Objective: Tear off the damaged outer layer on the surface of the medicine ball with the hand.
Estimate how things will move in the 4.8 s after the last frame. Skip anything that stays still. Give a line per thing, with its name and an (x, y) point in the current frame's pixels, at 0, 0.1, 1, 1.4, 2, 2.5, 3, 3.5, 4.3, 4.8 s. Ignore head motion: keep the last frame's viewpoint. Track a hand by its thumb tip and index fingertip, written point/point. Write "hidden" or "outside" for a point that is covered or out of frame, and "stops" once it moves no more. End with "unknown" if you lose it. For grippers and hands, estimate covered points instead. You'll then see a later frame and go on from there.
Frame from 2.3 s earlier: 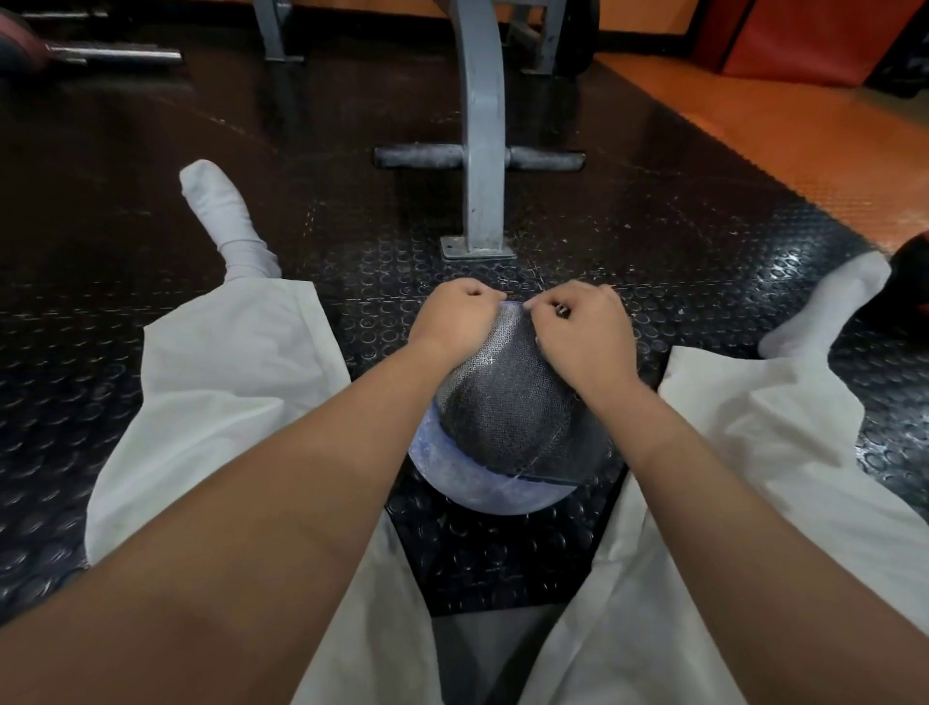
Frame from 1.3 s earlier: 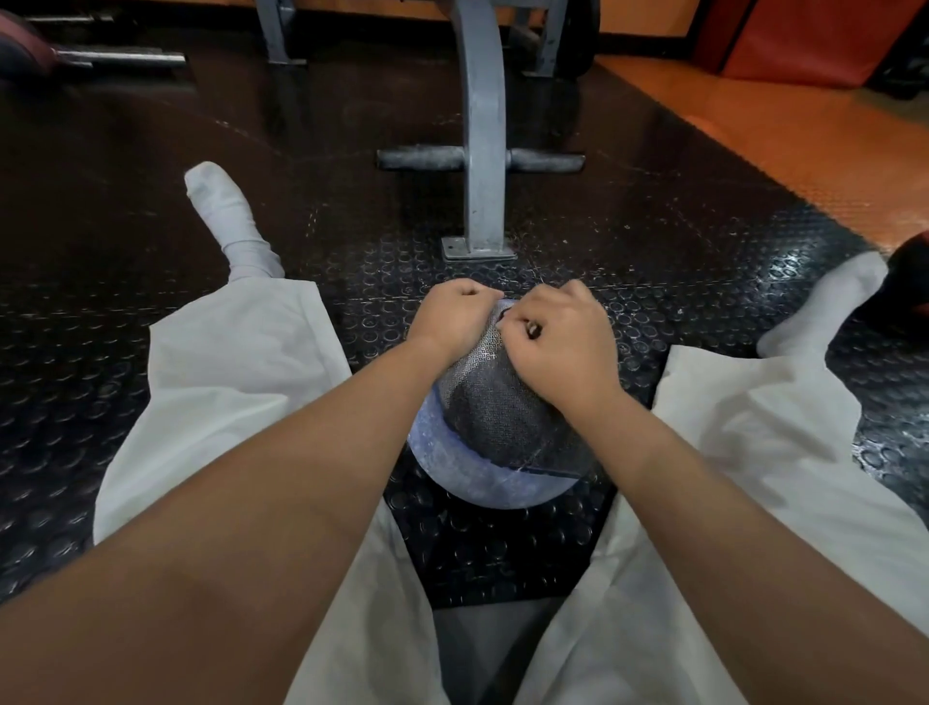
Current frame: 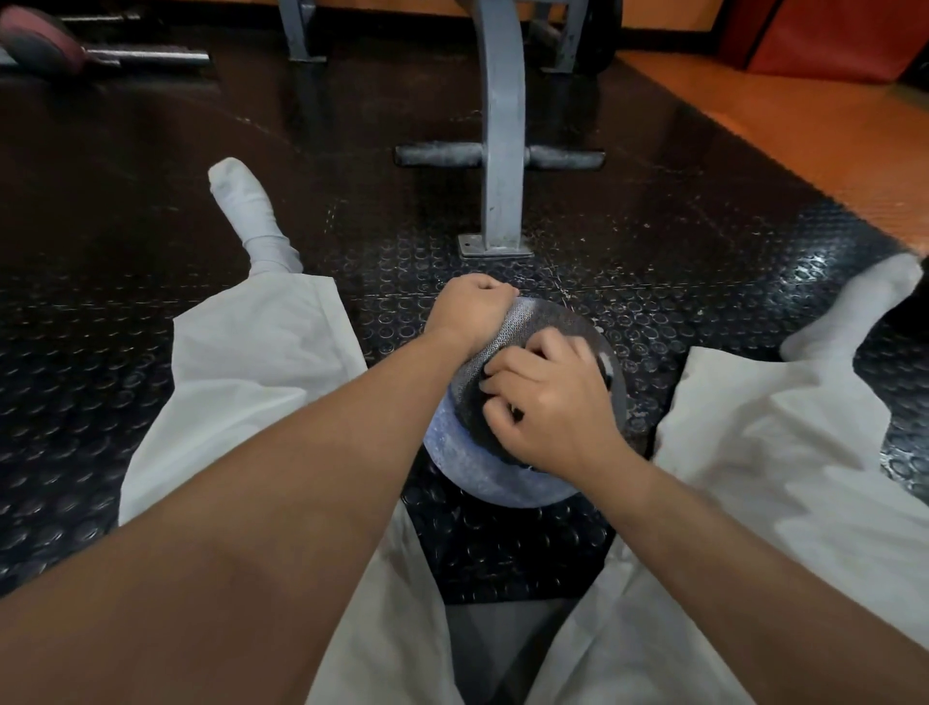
blue and dark gray medicine ball: (524, 403) (524, 403) (519, 401) (523, 399) (524, 398) (530, 399) (547, 399) stops
black cloth with white pattern: (552, 387) (541, 387) (524, 382) (530, 404) (538, 392) (555, 410) (580, 402) (589, 405) (577, 411) (588, 392)
left hand: (509, 289)/(517, 306) (506, 290)/(518, 304) (490, 290)/(511, 293) (499, 283)/(515, 290) (499, 288)/(511, 296) (505, 289)/(517, 300) (541, 287)/(543, 304) (546, 288)/(543, 305) (541, 288)/(534, 307) (534, 290)/(534, 305)
right hand: (498, 380)/(492, 390) (511, 366)/(502, 377) (468, 405)/(471, 412) (467, 426)/(475, 425) (487, 405)/(484, 399) (504, 434)/(495, 415) (531, 414)/(522, 389) (530, 412)/(516, 394) (527, 422)/(511, 409) (543, 404)/(519, 390)

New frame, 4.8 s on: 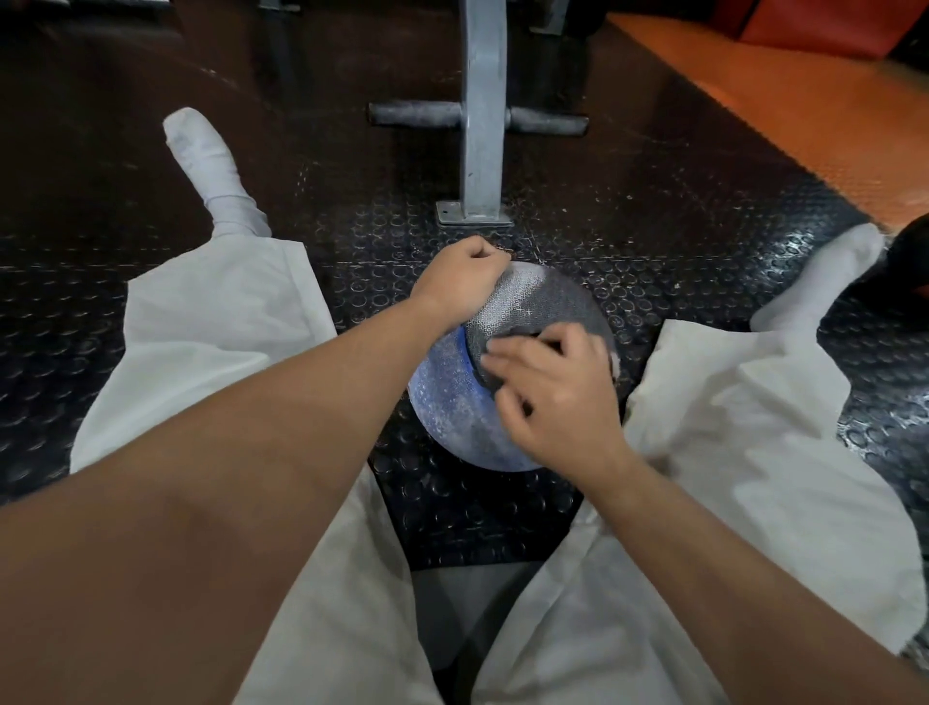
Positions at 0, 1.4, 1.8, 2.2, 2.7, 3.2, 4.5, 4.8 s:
blue and dark gray medicine ball: (512, 366) (490, 374) (491, 380) (494, 388) (496, 399) (496, 397) (499, 397) (504, 398)
black cloth with white pattern: (553, 358) (566, 348) (594, 350) (548, 292) (579, 321) (569, 332) (533, 305) (578, 326)
left hand: (505, 255)/(505, 270) (482, 260)/(476, 274) (478, 262)/(471, 284) (486, 267)/(494, 286) (521, 283)/(537, 292) (484, 275)/(496, 273) (485, 277)/(502, 294) (487, 274)/(504, 281)
right hand: (508, 369)/(485, 356) (556, 321)/(530, 307) (582, 332)/(561, 312) (533, 273)/(513, 276) (564, 300)/(543, 301) (548, 313)/(526, 313) (514, 288)/(497, 307) (555, 301)/(532, 312)

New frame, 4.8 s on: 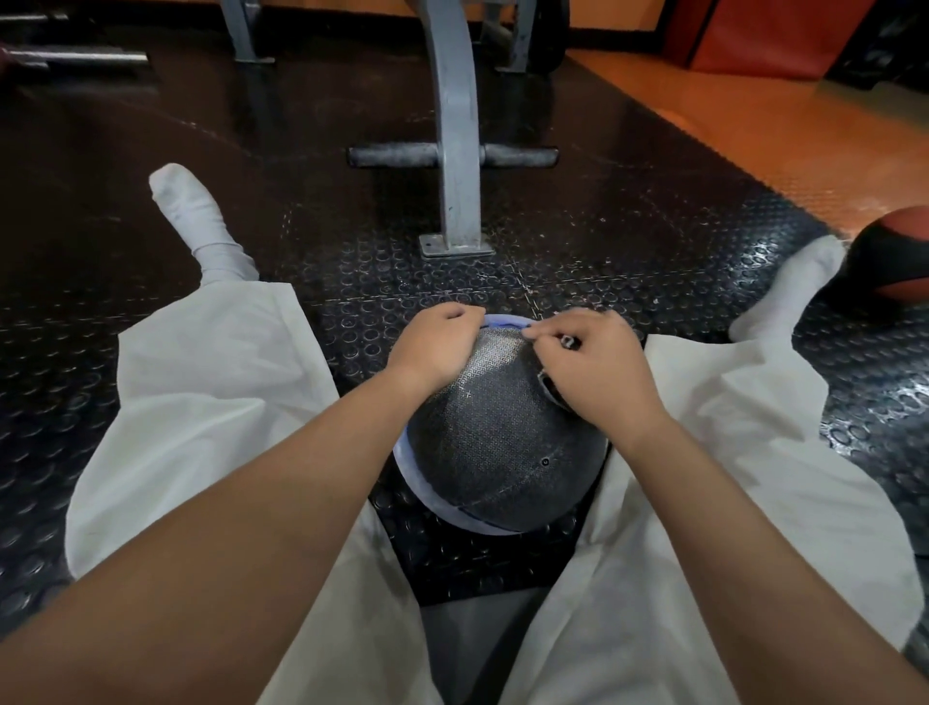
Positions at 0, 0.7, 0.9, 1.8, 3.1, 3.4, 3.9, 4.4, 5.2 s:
blue and dark gray medicine ball: (501, 424) (512, 428) (511, 424) (527, 424) stops
black cloth with white pattern: (566, 350) (582, 355) (531, 333) (574, 339) (557, 317) (506, 358) (540, 348) (547, 356) (569, 372)
left hand: (475, 306)/(492, 311) (487, 305)/(504, 308) (485, 311)/(495, 318) (498, 307)/(518, 303) (461, 324)/(490, 310) (474, 316)/(505, 311) (463, 325)/(500, 313) (470, 317)/(502, 307) (454, 324)/(490, 318)
right hand: (543, 328)/(521, 340) (556, 335)/(534, 344) (509, 318)/(488, 330) (555, 320)/(538, 337) (533, 304)/(520, 310) (490, 348)/(494, 352) (523, 328)/(524, 349) (524, 345)/(519, 354) (541, 358)/(531, 367)

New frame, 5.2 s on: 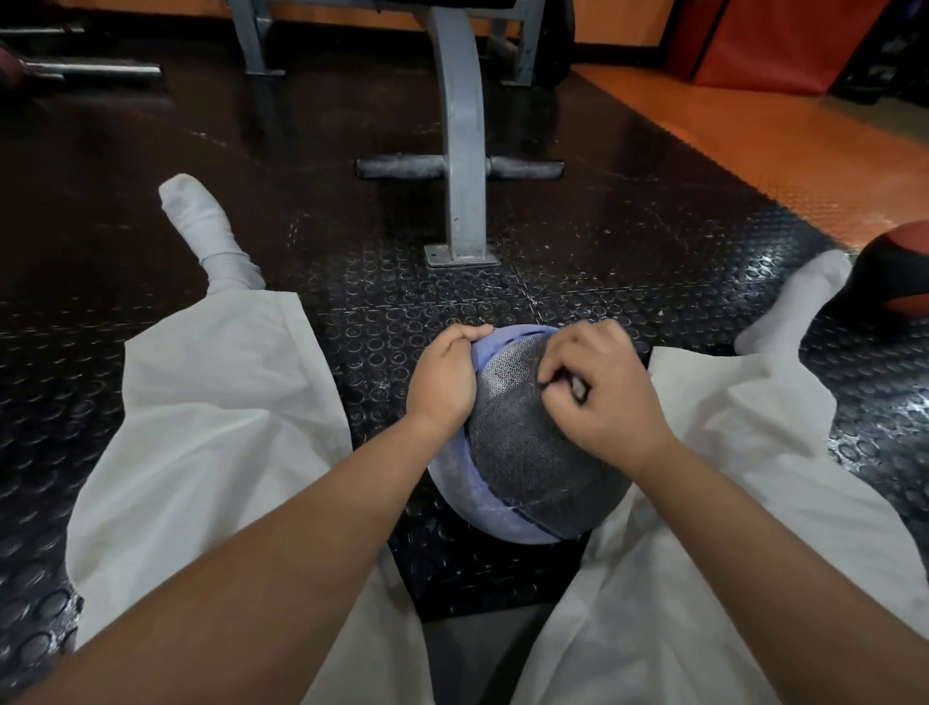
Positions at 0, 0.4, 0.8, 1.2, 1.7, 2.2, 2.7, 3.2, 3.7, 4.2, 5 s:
blue and dark gray medicine ball: (533, 433) (538, 432) (529, 428) (537, 432) (535, 431) (538, 433) (535, 432) (546, 432) (566, 427) stops
black cloth with white pattern: (576, 387) (549, 408) (535, 401) (551, 362) (561, 368) (537, 381) (516, 400) (532, 384) (575, 387) (560, 388) (590, 363)
left hand: (461, 336)/(497, 330) (464, 333)/(499, 329) (455, 333)/(488, 327) (467, 331)/(500, 324) (458, 334)/(489, 328) (468, 339)/(499, 329) (453, 351)/(485, 336) (473, 345)/(502, 330) (499, 333)/(531, 322) (497, 335)/(526, 331) (522, 330)/(551, 321)
right hand: (548, 373)/(538, 381) (525, 396)/(504, 397) (496, 389)/(490, 390) (517, 346)/(513, 357) (537, 346)/(532, 348) (507, 363)/(503, 372) (490, 384)/(493, 399) (505, 371)/(500, 388) (538, 381)/(534, 397) (533, 388)/(528, 404) (556, 329)/(559, 332)

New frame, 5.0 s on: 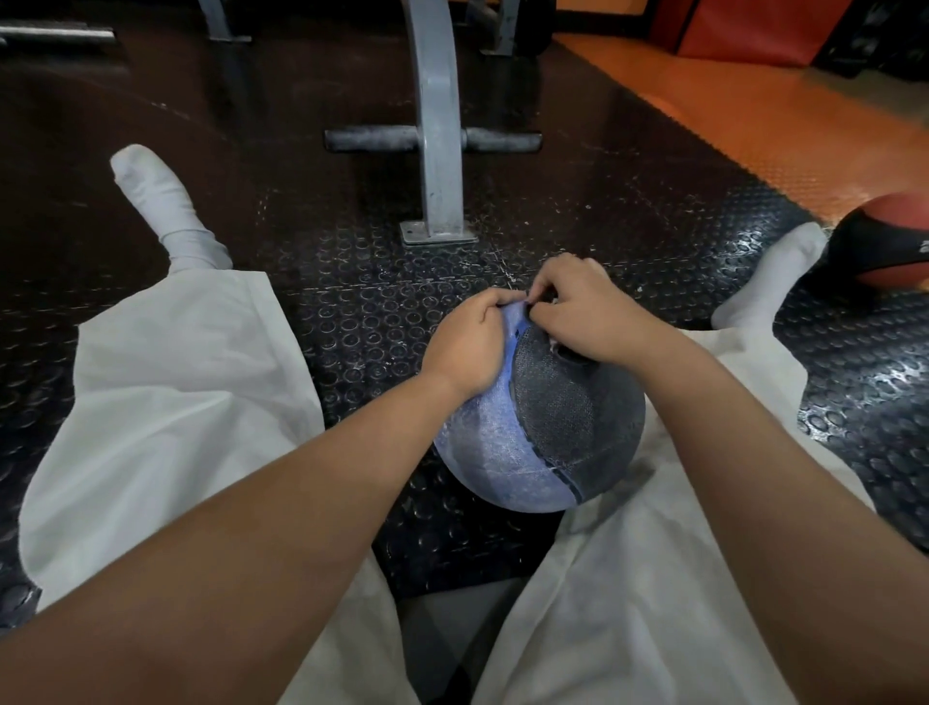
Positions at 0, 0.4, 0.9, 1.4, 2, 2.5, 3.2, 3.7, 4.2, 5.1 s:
blue and dark gray medicine ball: (539, 407) (540, 408) (543, 409) (537, 411) (538, 404) (541, 397) (508, 381) (515, 404) (482, 402) (503, 394)
black cloth with white pattern: (560, 339) (577, 329) (579, 328) (518, 349) (572, 330) (619, 321) (629, 381) (640, 371) (592, 356) (577, 415)
left hand: (492, 306)/(523, 297) (491, 310)/(524, 298) (489, 314)/(524, 300) (481, 319)/(514, 312) (472, 304)/(508, 296) (479, 299)/(512, 293) (444, 298)/(469, 293) (433, 361)/(454, 374) (396, 373)/(433, 374) (418, 389)/(463, 389)
right hand: (526, 304)/(529, 307) (548, 293)/(542, 302) (554, 291)/(557, 306) (504, 341)/(501, 342) (538, 296)/(531, 287) (609, 299)/(590, 290) (612, 351)/(610, 343) (600, 331)/(602, 346) (548, 323)/(561, 328) (599, 366)/(578, 374)

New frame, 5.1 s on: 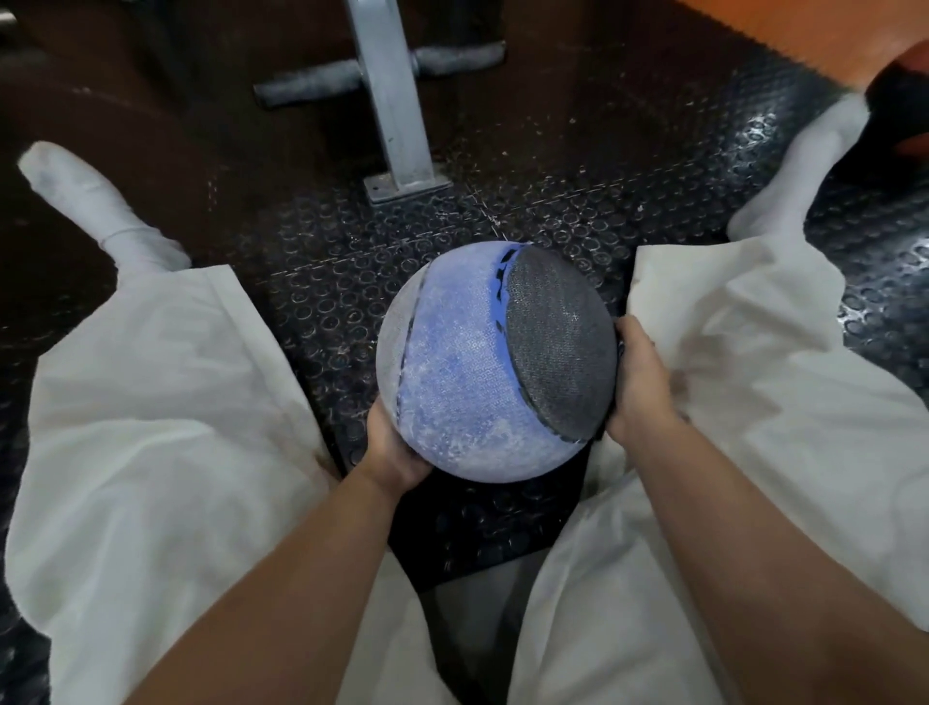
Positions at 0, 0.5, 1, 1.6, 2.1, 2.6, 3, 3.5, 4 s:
blue and dark gray medicine ball: (496, 362) (454, 363) (438, 354) (448, 337) (479, 325) (468, 331) (458, 333) (449, 332) (431, 340)
black cloth with white pattern: (581, 375) (578, 400) (547, 388) (479, 340) (507, 276) (474, 274) (475, 302) (454, 322) (408, 327)
left hand: (404, 370)/(450, 365) (336, 318)/(388, 321) (330, 289)/(363, 302) (422, 227)/(392, 218) (481, 210)/(485, 211) (427, 216)/(446, 212) (403, 219)/(432, 212) (426, 209)/(438, 229) (388, 227)/(417, 224)
right hand: (600, 314)/(578, 324) (568, 342)/(535, 339) (549, 344)/(548, 342) (457, 352)/(462, 305) (490, 271)/(490, 233) (463, 277)/(458, 248) (462, 285)/(439, 277) (441, 316)/(420, 311) (375, 320)/(375, 310)

